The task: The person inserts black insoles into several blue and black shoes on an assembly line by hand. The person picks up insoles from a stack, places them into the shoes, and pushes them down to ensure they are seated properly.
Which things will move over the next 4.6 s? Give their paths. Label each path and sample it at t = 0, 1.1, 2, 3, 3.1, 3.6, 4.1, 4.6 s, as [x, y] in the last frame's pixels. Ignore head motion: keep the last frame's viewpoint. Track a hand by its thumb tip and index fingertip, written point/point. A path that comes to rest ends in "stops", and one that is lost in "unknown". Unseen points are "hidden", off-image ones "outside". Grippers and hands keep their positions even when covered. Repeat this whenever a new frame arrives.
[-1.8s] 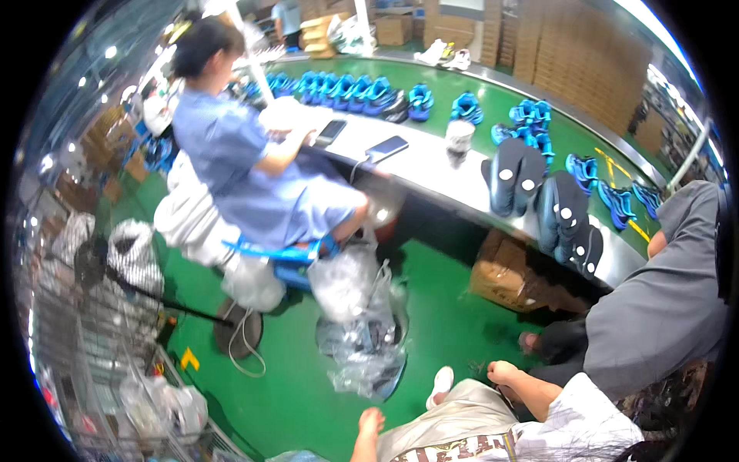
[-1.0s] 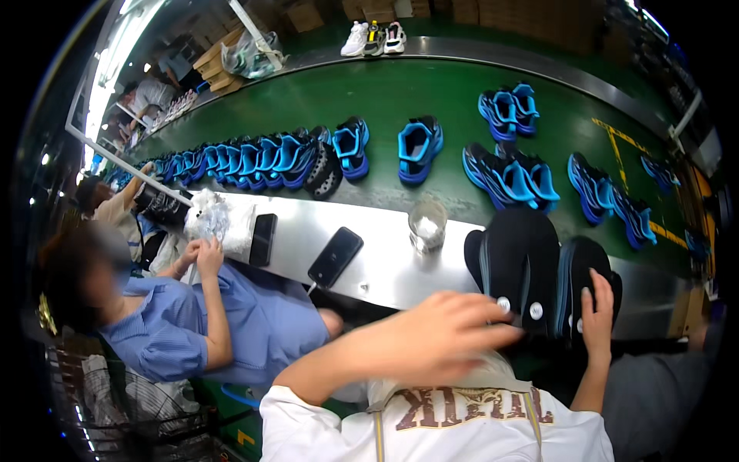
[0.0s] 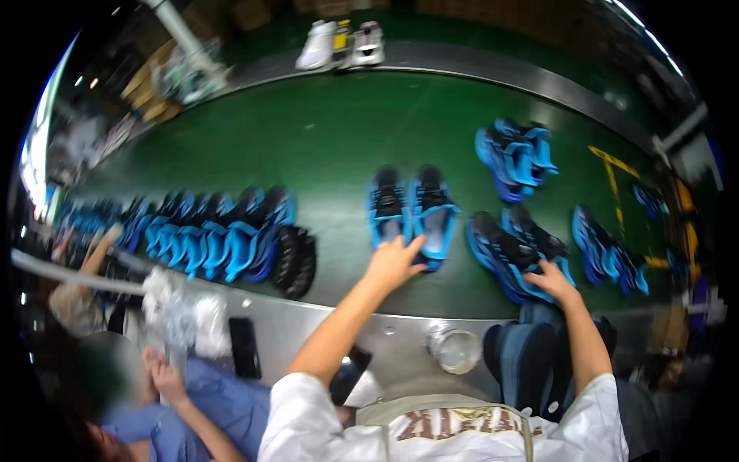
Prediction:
blue and black sneaker: [388, 210] [484, 251] [470, 250] [466, 252] [469, 254] [472, 254] [466, 254] [464, 248]
blue and black sneaker: [503, 256] [559, 250] stops
blue and black sneaker: [538, 243] [584, 250] stops
black insole with white sticker: hidden [533, 365] [479, 254] [474, 253] [473, 254] [483, 272] [471, 261] [475, 259]
black insole with white sticker: hidden hidden hidden hidden hidden hidden [602, 349] [590, 358]
left hand: [426, 267]/[424, 237] [487, 228]/[474, 214] [470, 219]/[460, 220] [465, 225]/[463, 228] [461, 223]/[458, 217] [471, 255]/[471, 242] [441, 232]/[438, 218] [452, 208]/[451, 201]
right hand: [531, 277]/[538, 264] [516, 410]/[537, 398] [481, 274]/[482, 270] [476, 279]/[475, 275] [475, 281]/[475, 277] [496, 312]/[500, 304] [504, 320]/[510, 299] [576, 394]/[595, 374]

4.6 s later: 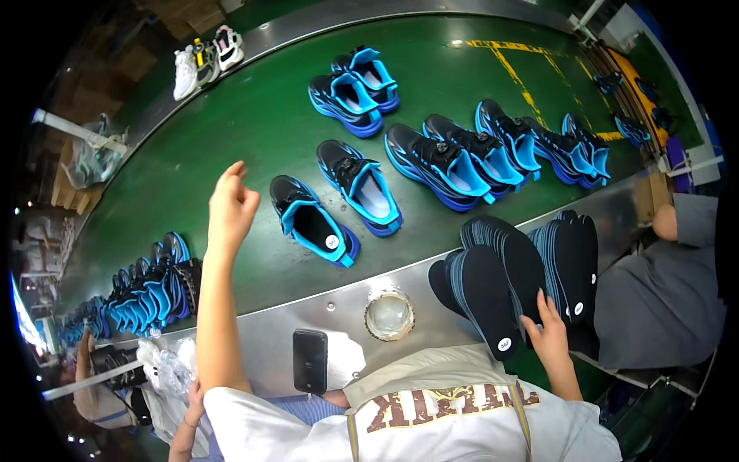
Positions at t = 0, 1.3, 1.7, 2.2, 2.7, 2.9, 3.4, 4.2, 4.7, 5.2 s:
blue and black sneaker: [359, 187] [361, 200] [358, 199] [362, 198] [364, 199] [367, 203] [370, 204] stops
black insole with white sticker: [523, 275] [395, 215] [372, 202] [368, 209] [373, 210] [373, 214] [389, 213] [376, 219] stops
black insole with white sticker: hidden hidden hidden hidden hidden hidden hidden [528, 279] [530, 276] [460, 185]
left hand: [253, 194]/[250, 188] [346, 178]/[343, 198] [350, 183]/[348, 202] [347, 184]/[347, 203] [349, 189]/[349, 204] [356, 189]/[351, 194] [374, 207]/[364, 190] [355, 145]/[350, 161] [436, 148]/[419, 145] [431, 149]/[428, 165]
right hand: [526, 321]/[543, 289] [390, 227]/[400, 226] [384, 219]/[386, 212] [383, 222]/[382, 217] [393, 229]/[390, 224] [395, 228]/[394, 223] [420, 246]/[422, 236] [528, 331]/[541, 304] [533, 329]/[550, 310] [487, 210]/[490, 206]

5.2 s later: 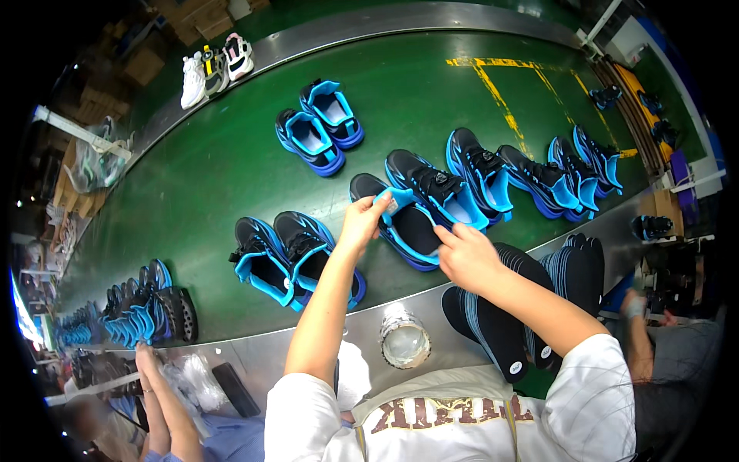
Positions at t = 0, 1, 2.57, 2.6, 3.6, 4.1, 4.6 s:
blue and black sneaker: [398, 222] [396, 222] [367, 225] stops
black insole with white sticker: [418, 231] [407, 224] [373, 233] stops
black insole with white sticker: hidden hidden [560, 270] [560, 270] [460, 209] [452, 208] [441, 211]
left hand: [388, 193]/[388, 207] [386, 199]/[381, 209] [337, 217]/[332, 219] [334, 214]/[331, 219] [433, 176]/[418, 194] [435, 179]/[427, 192] [433, 182]/[428, 196]
right hand: [444, 259]/[448, 255] [413, 245]/[415, 240] [472, 277]/[470, 253] [495, 276]/[496, 252] [472, 224]/[471, 225] [473, 233]/[472, 227] [452, 227]/[452, 222]

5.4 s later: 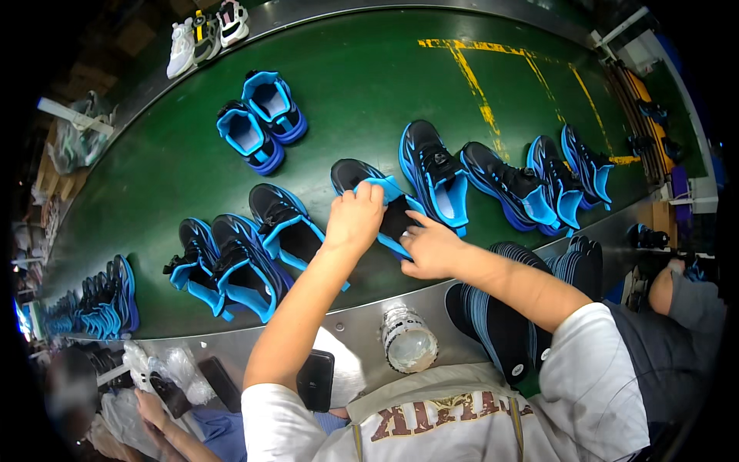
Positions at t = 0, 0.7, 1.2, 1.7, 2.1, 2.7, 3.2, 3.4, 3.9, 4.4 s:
blue and black sneaker: [381, 208] [352, 216] stops
blue and black sneaker: [249, 137] [249, 137] [249, 137] [249, 137] [239, 136] [442, 184] [449, 197] [455, 196] [447, 206] [441, 204]
blue and black sneaker: [275, 107] [275, 107] [275, 107] [275, 107] [269, 110] [471, 170] [477, 169] stops
blue and black sneaker: [433, 176] [434, 173] [535, 161] [544, 161] stops
blue and black sneaker: [509, 188] [509, 188] [569, 175] stops
blue and black sneaker: [554, 181] [554, 181] [596, 173] [591, 179] stops
black insole with white sticker: [396, 221] [363, 232] stops
black insole with white sticker: hidden hidden hidden hidden hidden [604, 265] [608, 258] [612, 259] [537, 204] [451, 206]
left hand: [379, 212]/[372, 200] [433, 351]/[433, 340] [443, 348]/[449, 332] [448, 348]/[458, 327] [282, 130]/[263, 115] [474, 205]/[455, 190] [434, 187]/[425, 154] [444, 181]/[429, 156] [427, 173]/[421, 185] [442, 185]/[427, 181]
right hand: [406, 263]/[415, 248] [433, 229]/[439, 207] [554, 193]/[559, 187] [597, 239]/[598, 230] [622, 312]/[625, 303] [586, 300]/[589, 286] [591, 287]/[598, 278] [599, 292]/[606, 271] [566, 235]/[569, 233] [460, 229]/[462, 220]

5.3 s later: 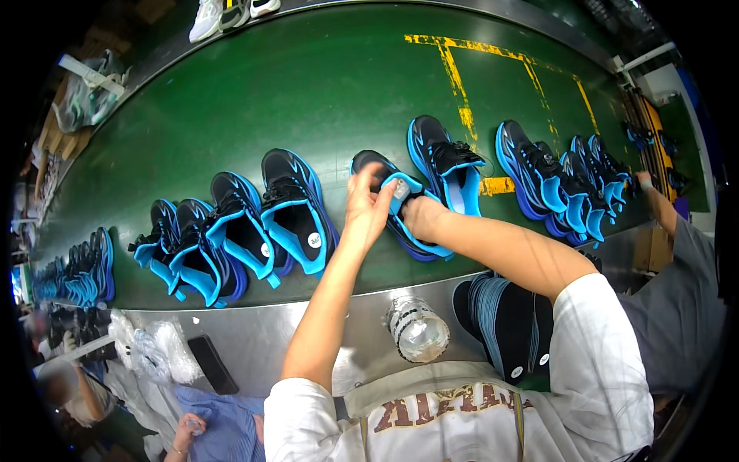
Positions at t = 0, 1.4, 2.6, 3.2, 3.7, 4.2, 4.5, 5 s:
blue and black sneaker: [398, 206] [367, 208] stops
blue and black sneaker: [446, 167] [446, 167] [450, 195] [448, 194] [452, 195] stops
black insole with white sticker: [406, 209] hidden [369, 232] stops
black insole with white sticker: hidden [591, 284] [469, 196] [463, 195] [465, 194] [474, 193] [475, 196] [478, 203]
left hand: [393, 182]/[385, 179] [368, 160]/[361, 133] [448, 165]/[439, 178] [452, 170]/[440, 186] [451, 175]/[441, 187] [466, 173]/[456, 176] [472, 174]/[455, 166] [471, 182]/[455, 171]
right hand: [411, 228]/[411, 223] [585, 301]/[593, 295] [467, 220]/[467, 215] [464, 214]/[463, 211] [459, 212]/[458, 206] [479, 216]/[474, 206] [477, 217]/[460, 207] [460, 212]/[455, 210]

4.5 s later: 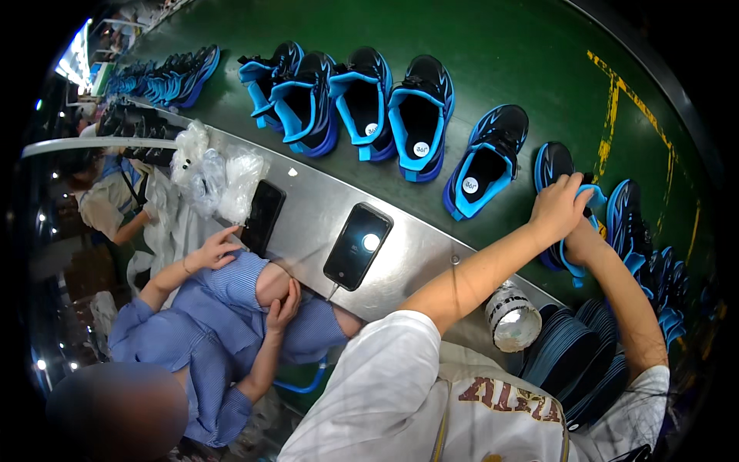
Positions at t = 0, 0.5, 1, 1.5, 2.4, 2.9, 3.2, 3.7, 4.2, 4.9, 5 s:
blue and black sneaker: [565, 208] [562, 209] [568, 207] [552, 200] [554, 209] stops
blue and black sneaker: [627, 225] [627, 225] [627, 225] [627, 225] [627, 225] [627, 225] [627, 225] [623, 239] [620, 240] [596, 217] [599, 222]
blue and black sneaker: [643, 300] [643, 300] [643, 300] [643, 300] [656, 268] stops
black insole with white sticker: [576, 220] [578, 225] [580, 231] [568, 222] [576, 235] [576, 235] [576, 235] [576, 235] hidden hidden hidden
black insole with white sticker: hidden hidden hidden hidden [599, 397] [599, 397] [597, 395] [668, 343] [626, 413] [586, 380] [586, 380]
left hand: [589, 198]/[579, 181] [583, 204]/[577, 185] [562, 206]/[569, 190] [542, 189]/[543, 176] [532, 346]/[537, 340] [518, 359]/[543, 355] [570, 336]/[595, 320] [640, 207]/[623, 213] [629, 214]/[630, 195] [609, 189]/[609, 168] [609, 193]/[614, 171]
right hand: [562, 242]/[555, 223] [552, 227]/[548, 223] [563, 284]/[566, 270] [547, 261]/[547, 258] [641, 281]/[646, 286] [550, 400]/[570, 395] [542, 410]/[560, 404] [619, 369]/[639, 357] [598, 427]/[604, 423] [599, 394]/[604, 393] [602, 394]/[605, 393]

